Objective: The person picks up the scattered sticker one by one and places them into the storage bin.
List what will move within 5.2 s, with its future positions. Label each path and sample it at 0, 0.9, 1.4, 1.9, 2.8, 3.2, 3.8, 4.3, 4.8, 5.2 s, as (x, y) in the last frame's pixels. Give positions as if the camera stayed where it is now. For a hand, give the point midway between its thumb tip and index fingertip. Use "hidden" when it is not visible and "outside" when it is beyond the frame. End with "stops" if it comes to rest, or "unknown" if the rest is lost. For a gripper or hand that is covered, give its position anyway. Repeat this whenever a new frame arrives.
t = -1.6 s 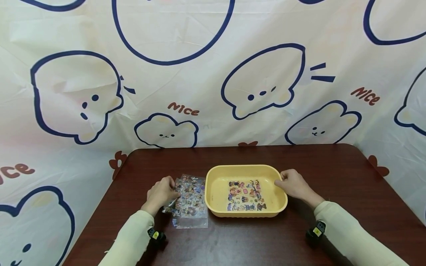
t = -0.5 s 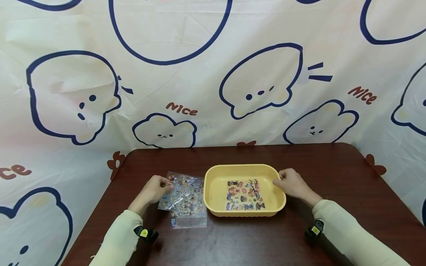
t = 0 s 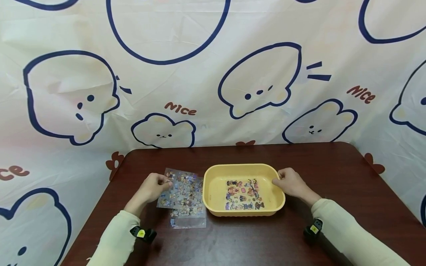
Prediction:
clear cartoon sticker sheet: (178, 189) (175, 185) (174, 181) (177, 177) (190, 176) (199, 179) (210, 184) (219, 187) (223, 190) (226, 193)
left hand: (166, 187) (166, 181) (164, 178) (166, 174) (180, 174) (187, 176) (198, 181) (204, 184) (212, 185) (207, 182)

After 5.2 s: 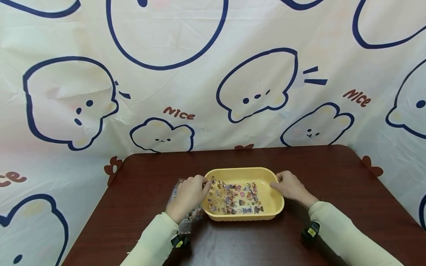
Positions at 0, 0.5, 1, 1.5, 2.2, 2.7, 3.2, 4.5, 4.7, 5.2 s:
clear cartoon sticker sheet: (225, 197) (241, 199) stops
left hand: (206, 186) (206, 188) (201, 184) (194, 183) (182, 184) (178, 185) (174, 188) (173, 201) stops

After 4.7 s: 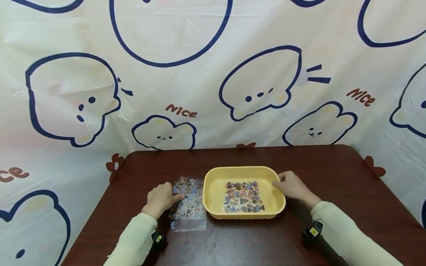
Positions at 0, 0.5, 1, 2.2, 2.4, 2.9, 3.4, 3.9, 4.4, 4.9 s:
clear cartoon sticker sheet: (188, 197) (188, 197) (188, 197) (185, 195) (184, 193) (182, 190) (181, 187) (180, 186) (179, 184) (180, 181)
left hand: (174, 198) (173, 197) (173, 195) (167, 192) (165, 191) (163, 187) (163, 186) (162, 185) (161, 183) (161, 180)

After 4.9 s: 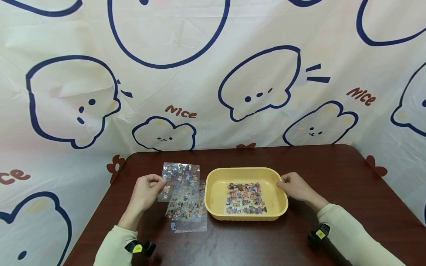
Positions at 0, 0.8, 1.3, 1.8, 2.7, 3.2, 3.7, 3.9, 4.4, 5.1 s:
clear cartoon sticker sheet: (180, 182) (188, 179) (196, 179) (206, 181) (222, 188) (227, 191) (228, 194) (228, 194) (228, 195) (238, 198)
left hand: (161, 181) (168, 179) (178, 179) (188, 180) (204, 185) (209, 188) stops

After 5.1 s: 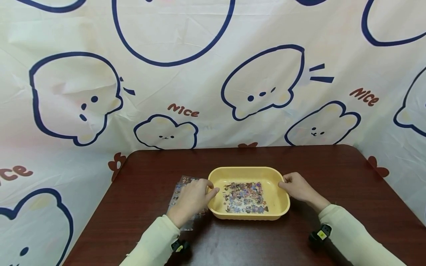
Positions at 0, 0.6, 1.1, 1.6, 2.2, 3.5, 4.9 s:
clear cartoon sticker sheet: hidden hidden hidden hidden (189, 201) (189, 197) (180, 197)
left hand: (211, 189) (203, 182) (195, 181) (183, 181) (175, 192) (175, 200) (163, 189)

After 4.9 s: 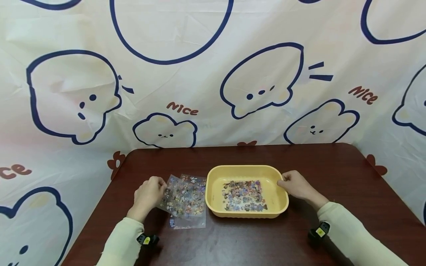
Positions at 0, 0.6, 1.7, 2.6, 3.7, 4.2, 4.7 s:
clear cartoon sticker sheet: (180, 196) (177, 191) (178, 181) (192, 182) (209, 185) (219, 188) (223, 192)
left hand: (162, 187) (158, 183) (157, 172) (172, 172) (191, 175) (200, 179) (206, 181)

